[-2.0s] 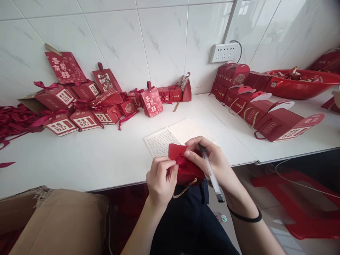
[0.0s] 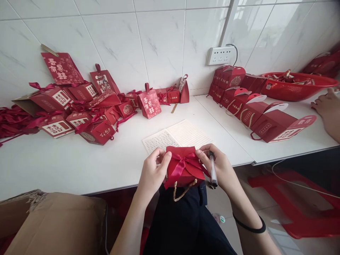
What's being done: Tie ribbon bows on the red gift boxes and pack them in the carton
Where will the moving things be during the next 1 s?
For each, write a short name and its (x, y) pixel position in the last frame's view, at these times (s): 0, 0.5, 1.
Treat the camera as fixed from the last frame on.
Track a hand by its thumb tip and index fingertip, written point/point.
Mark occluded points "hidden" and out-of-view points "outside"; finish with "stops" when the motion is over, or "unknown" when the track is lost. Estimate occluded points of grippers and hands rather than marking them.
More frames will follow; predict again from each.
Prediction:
clear pen with black grip: (213, 169) (224, 170) (226, 171)

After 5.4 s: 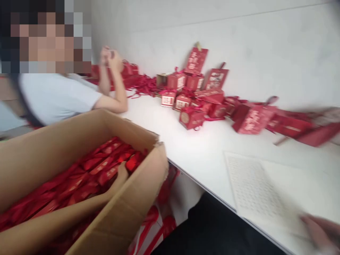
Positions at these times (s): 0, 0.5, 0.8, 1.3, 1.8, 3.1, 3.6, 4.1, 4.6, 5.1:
clear pen with black grip: hidden (318, 238) (319, 242) (322, 247) outside outside outside outside outside (314, 210)
open lined notebook: (276, 195) (276, 195) (276, 195) (276, 196) (275, 195) (277, 201) (278, 200) (269, 188) (265, 188) (255, 188)

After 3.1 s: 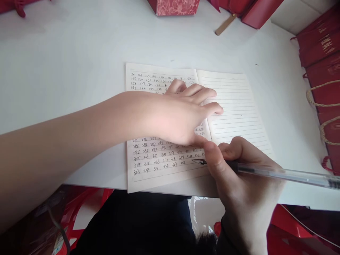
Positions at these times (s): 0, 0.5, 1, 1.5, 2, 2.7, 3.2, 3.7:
clear pen with black grip: (276, 174) (299, 174) (330, 183) hidden hidden hidden hidden (246, 203)
open lined notebook: (199, 131) (200, 131) (193, 124) (183, 138) (171, 138) (171, 131) stops
left hand: (210, 142)/(216, 118) (212, 145)/(217, 118) (204, 145)/(211, 113) (186, 144)/(188, 128) (164, 142)/(165, 118) (167, 136)/(169, 115) (168, 136)/(165, 117) (171, 134)/(170, 115)
right hand: (206, 142)/(225, 172) (214, 143)/(222, 173) (261, 140)/(246, 169) unknown

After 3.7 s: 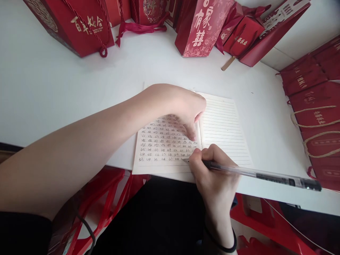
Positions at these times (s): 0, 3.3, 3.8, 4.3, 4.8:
clear pen with black grip: (254, 174) (236, 145) stops
open lined notebook: (194, 136) (230, 146) stops
red gift box with ribbon and red cord handles: hidden (233, 45) (212, 65) (220, 49) (225, 47)
right hand: (197, 151)/(206, 172) (206, 79)/(293, 22) (261, 49)/(232, 68) (262, 55)/(245, 71) (264, 52)/(247, 70)

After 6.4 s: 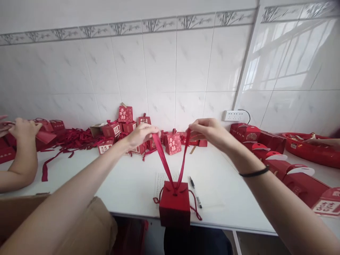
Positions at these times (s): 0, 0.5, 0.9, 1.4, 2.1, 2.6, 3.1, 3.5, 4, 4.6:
left hand: (160, 133)/(157, 140) (129, 175)/(129, 169) (169, 195)/(165, 198) (169, 194)/(164, 205) (167, 197)/(161, 201) (164, 197)/(164, 191) (171, 185)/(173, 190) (178, 178)/(177, 179) (177, 192)/(172, 195) (177, 183)/(177, 196)
right hand: (187, 128)/(192, 133) (237, 189)/(247, 197) (189, 190)/(194, 201) (192, 193)/(199, 203) (197, 192)/(205, 206) (178, 185)/(177, 191) (179, 188)/(177, 184) (178, 189)/(178, 188) (180, 187)/(180, 187) (184, 185)/(181, 186)

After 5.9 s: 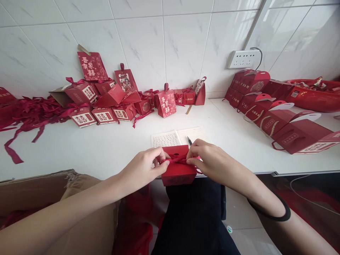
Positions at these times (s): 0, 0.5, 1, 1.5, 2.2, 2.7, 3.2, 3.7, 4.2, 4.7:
red gift box with ribbon and red cord handles: (178, 165) (179, 165) (179, 167) (177, 165) (179, 165) (180, 164) (180, 164) (179, 163) (175, 159) (170, 158)
left hand: (168, 161)/(162, 167) (164, 164)/(159, 168) (164, 163)/(175, 162) (166, 163)/(178, 158) (169, 158)/(159, 167) (167, 157)/(156, 165) (167, 152)/(160, 160) (174, 160)/(166, 149) (178, 171)/(159, 135) (159, 163)/(169, 134)
right hand: (190, 157)/(191, 166) (184, 147)/(184, 151) (169, 148)/(169, 151) (178, 167)/(193, 174) (188, 158)/(197, 167) (195, 159)/(198, 166) (198, 159)/(199, 156) (192, 143)/(195, 143) (190, 152)/(193, 156) (182, 168)/(184, 169)

